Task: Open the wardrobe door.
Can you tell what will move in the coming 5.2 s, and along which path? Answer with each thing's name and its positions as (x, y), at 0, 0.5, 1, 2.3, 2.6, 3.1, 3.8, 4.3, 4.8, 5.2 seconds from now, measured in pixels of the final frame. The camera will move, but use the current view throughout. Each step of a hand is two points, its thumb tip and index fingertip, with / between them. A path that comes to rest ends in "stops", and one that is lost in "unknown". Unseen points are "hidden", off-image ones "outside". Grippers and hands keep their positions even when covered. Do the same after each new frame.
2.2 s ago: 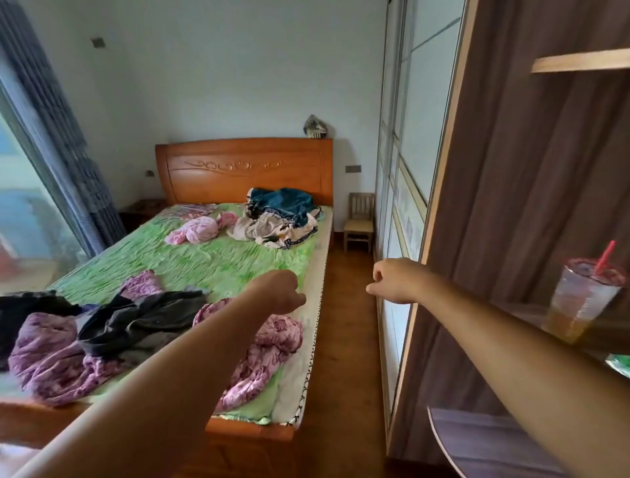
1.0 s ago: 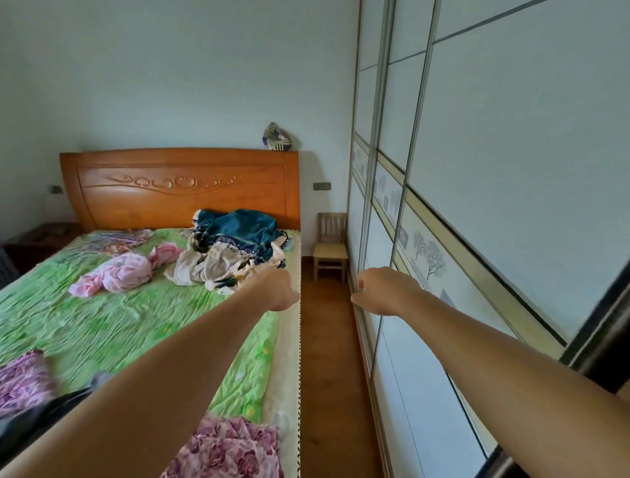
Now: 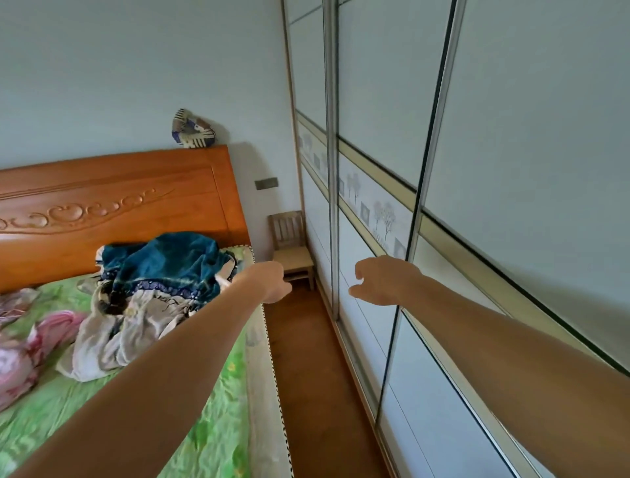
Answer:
white sliding wardrobe door: (522, 246) (522, 246) (522, 246) (522, 246) (522, 246) outside outside (567, 93) (497, 87) (438, 88)
left hand: (286, 283)/(275, 288) (315, 257)/(309, 253) (354, 243)/(357, 238) (508, 265)/(511, 257) (559, 158)/(577, 146) outside outside (577, 81)/outside outside (551, 114)/outside
right hand: (351, 286)/(358, 275) (356, 265)/(365, 260) (369, 255)/(384, 257) (565, 324)/outside outside unknown

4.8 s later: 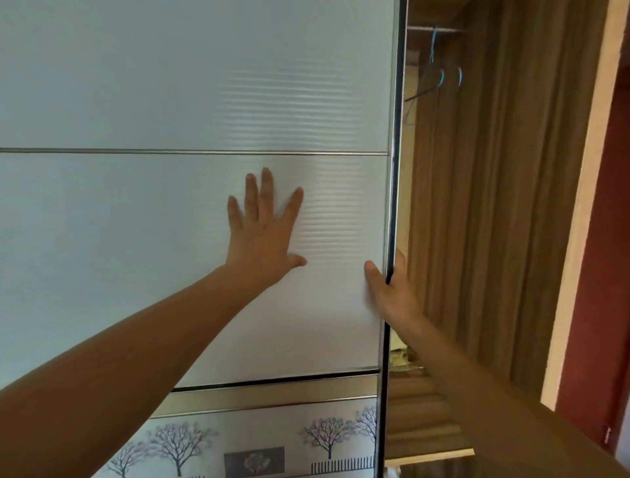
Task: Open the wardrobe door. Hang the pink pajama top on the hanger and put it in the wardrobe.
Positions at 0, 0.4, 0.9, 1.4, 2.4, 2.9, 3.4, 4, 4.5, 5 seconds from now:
white sliding wardrobe door: (197, 256) (137, 266) (48, 285) (28, 289) (22, 350) (22, 350) (22, 350) hidden hidden hidden
left hand: (306, 258)/(296, 184) (260, 268)/(256, 189) (183, 272)/(172, 191) (148, 273)/(135, 190) (178, 440)/(162, 408) (328, 398)/(315, 391) (410, 426)/(402, 418) outside outside unknown
right hand: (368, 262)/(386, 245) (297, 278)/(318, 247) (209, 288)/(240, 248) (177, 295)/(214, 251) (265, 382)/(278, 380) (398, 382)/(407, 385) (462, 444)/(479, 442) outside unknown

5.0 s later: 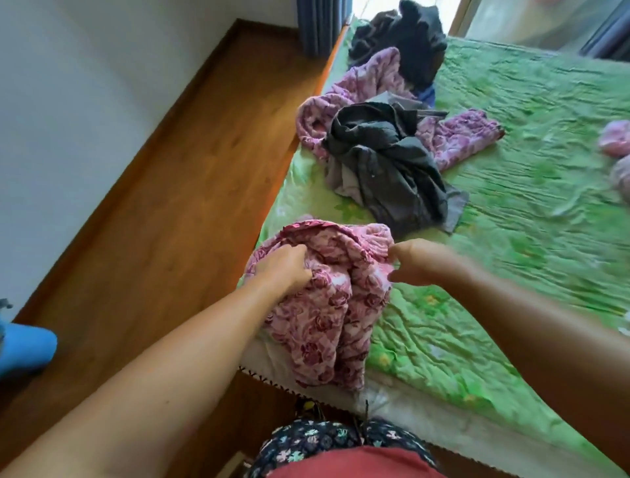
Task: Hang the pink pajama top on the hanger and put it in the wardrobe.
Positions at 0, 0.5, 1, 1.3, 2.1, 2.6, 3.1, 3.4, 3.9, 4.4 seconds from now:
pink rose-print pajama top: (325, 296) (326, 296) (325, 307) (327, 302) (334, 187) (340, 160) (349, 211) (358, 246) (372, 270) (353, 283)
left hand: (308, 268)/(303, 262) (309, 234)/(312, 216) (334, 284)/(325, 265) (324, 284)/(323, 248) (257, 37)/(223, 29) (283, 31)/(265, 31) (334, 134)/(333, 134) (375, 230)/(375, 223) (378, 239)/(390, 229) (420, 233)/(424, 235)
right hand: (388, 277)/(392, 262) (373, 248)/(366, 230) (366, 277)/(365, 262) (386, 265)/(382, 254) (407, 60)/(419, 35) outside (442, 53)/(430, 32) (418, 157)/(408, 142) (401, 274)/(434, 249) (401, 300)/(422, 267)

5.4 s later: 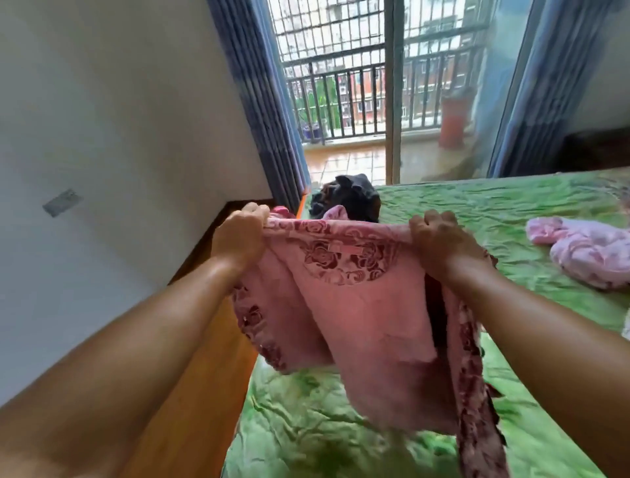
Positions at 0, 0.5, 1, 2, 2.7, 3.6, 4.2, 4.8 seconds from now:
pink rose-print pajama top: (364, 315) (235, 289) outside hidden hidden hidden hidden hidden
left hand: (267, 223)/(264, 228) (8, 252)/(13, 254) outside unknown
right hand: (424, 232)/(413, 225) (253, 146)/(252, 152) outside unknown

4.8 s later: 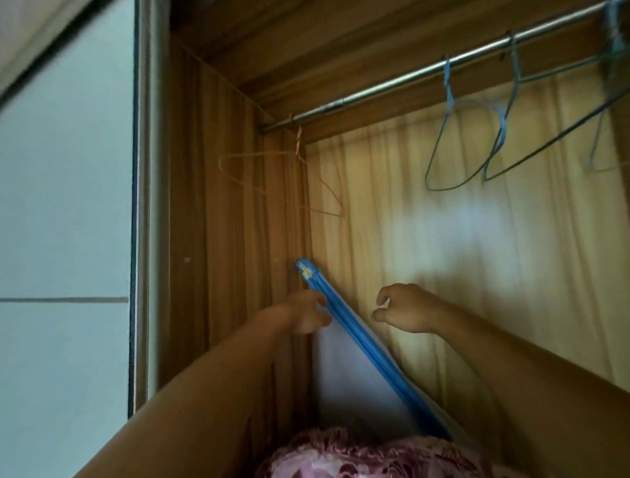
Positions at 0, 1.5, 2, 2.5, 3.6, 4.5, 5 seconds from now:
pink rose-print pajama top: (369, 458) (369, 458) (369, 458) (369, 458) outside outside outside
orange wire hanger: (287, 179) (327, 208) (372, 305) (359, 378) (401, 435) (413, 447) (407, 350)
left hand: (325, 319)/(323, 313) (263, 178)/(278, 146) unknown
right hand: (373, 315)/(375, 306) (392, 254)/(398, 245) (410, 317)/(418, 308) (411, 384)/(428, 405) (433, 387)/(446, 408) (447, 438)/(453, 398) (430, 333)/(441, 311)

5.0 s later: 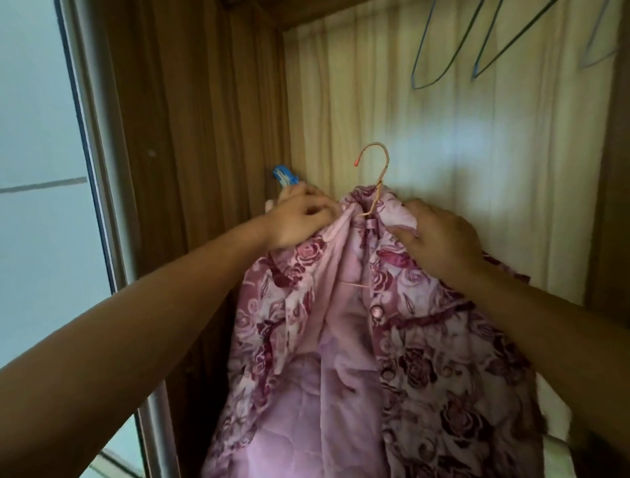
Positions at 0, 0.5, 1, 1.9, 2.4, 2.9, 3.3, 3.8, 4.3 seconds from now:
pink rose-print pajama top: (369, 345) (341, 250) (310, 170) (263, 127) (272, 164) (287, 172) (282, 175) (283, 169) (278, 198)
orange wire hanger: (367, 237) (342, 128) (318, 67) (273, 11) (273, 30) (275, 24) stops
left hand: (337, 212)/(337, 213) (296, 142)/(279, 140) (271, 75)/(259, 66) (226, 0)/outside (256, 37)/outside (257, 85)/(239, 50) (261, 93)/(248, 55) (283, 78)/(288, 58) (279, 130)/(270, 123)
right hand: (392, 225)/(405, 207) (387, 156)/(387, 141) (355, 110)/(358, 88) (316, 52)/(310, 39) (306, 57)/(330, 60) (302, 86)/(325, 93) (305, 81)/(315, 93) (300, 78)/(297, 64) (301, 160)/(307, 158)

